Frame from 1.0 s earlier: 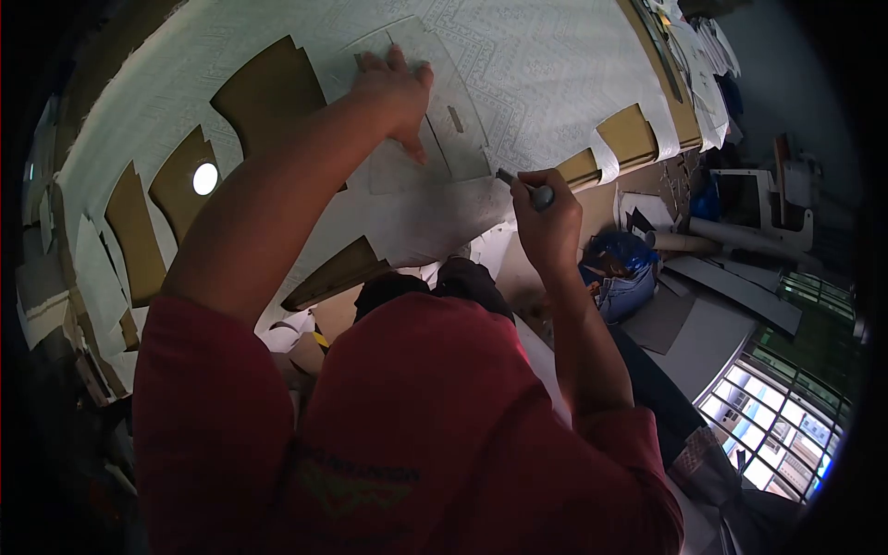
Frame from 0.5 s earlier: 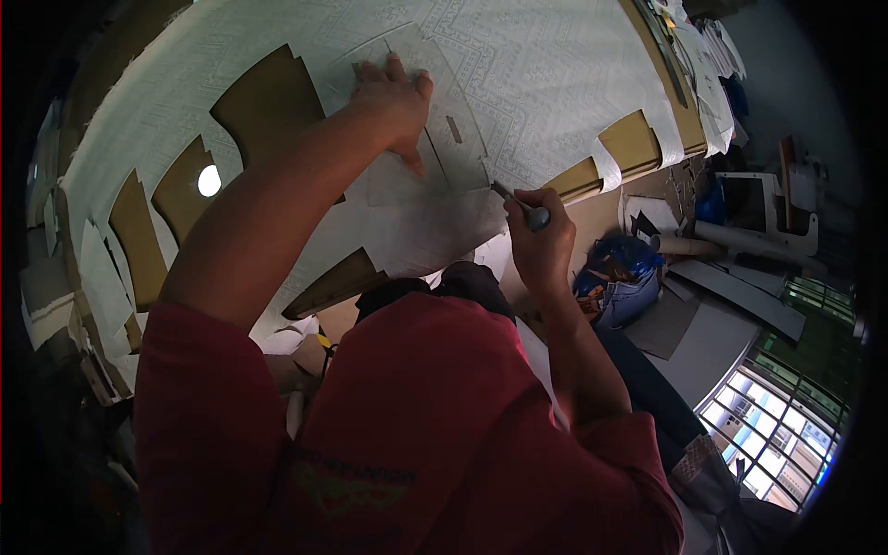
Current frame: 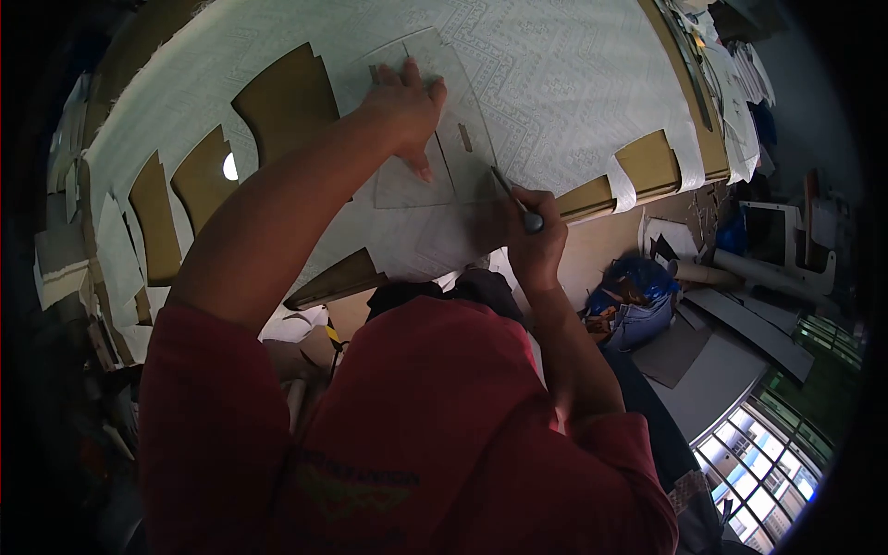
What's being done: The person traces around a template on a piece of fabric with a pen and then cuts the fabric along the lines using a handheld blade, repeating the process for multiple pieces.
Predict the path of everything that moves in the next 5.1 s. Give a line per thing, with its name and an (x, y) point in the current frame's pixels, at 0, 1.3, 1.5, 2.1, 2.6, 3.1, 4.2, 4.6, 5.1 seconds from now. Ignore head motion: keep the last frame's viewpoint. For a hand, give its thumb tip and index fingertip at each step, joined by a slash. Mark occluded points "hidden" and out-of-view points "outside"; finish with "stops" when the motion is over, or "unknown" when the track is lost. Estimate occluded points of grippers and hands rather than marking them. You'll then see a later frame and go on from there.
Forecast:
grey handheld cutting blade: (516, 198) (534, 163) (541, 162) (528, 174) (506, 116) (480, 51) (480, 45) (468, 40) (461, 24)
right hand: (507, 201)/(516, 193) (527, 175)/(526, 167) (530, 178)/(529, 168) (515, 170)/(524, 165) (492, 117)/(504, 111) (469, 55)/(474, 49) (470, 51)/(473, 42) (454, 38)/(463, 33) (452, 27)/(458, 20)

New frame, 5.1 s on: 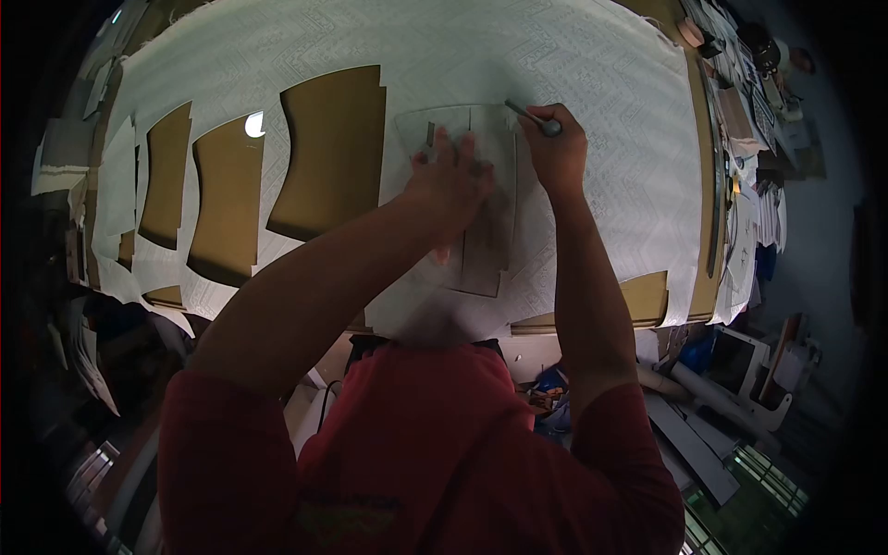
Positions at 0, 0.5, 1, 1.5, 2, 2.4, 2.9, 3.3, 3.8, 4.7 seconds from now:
grey handheld cutting blade: (534, 118) (476, 84) (409, 100) (563, 219) (402, 316) (388, 305) (385, 295) (389, 268) (405, 247) (400, 148)
left hand: (436, 253)/(487, 168) (437, 251)/(484, 167) (435, 255)/(486, 171) (434, 253)/(486, 169) (431, 251)/(490, 176) (403, 227)/(502, 180) (411, 242)/(502, 181) (406, 231)/(504, 192) (429, 185)/(487, 144) (432, 163)/(463, 133)
right hand: (524, 118)/(533, 112) (475, 95)/(471, 87) (408, 112)/(406, 105) (560, 218)/(564, 207) (396, 316)/(408, 307) (379, 300)/(392, 298) (376, 288)/(388, 288) (383, 262)/(392, 265) (402, 243)/(412, 245) (390, 140)/(404, 131)

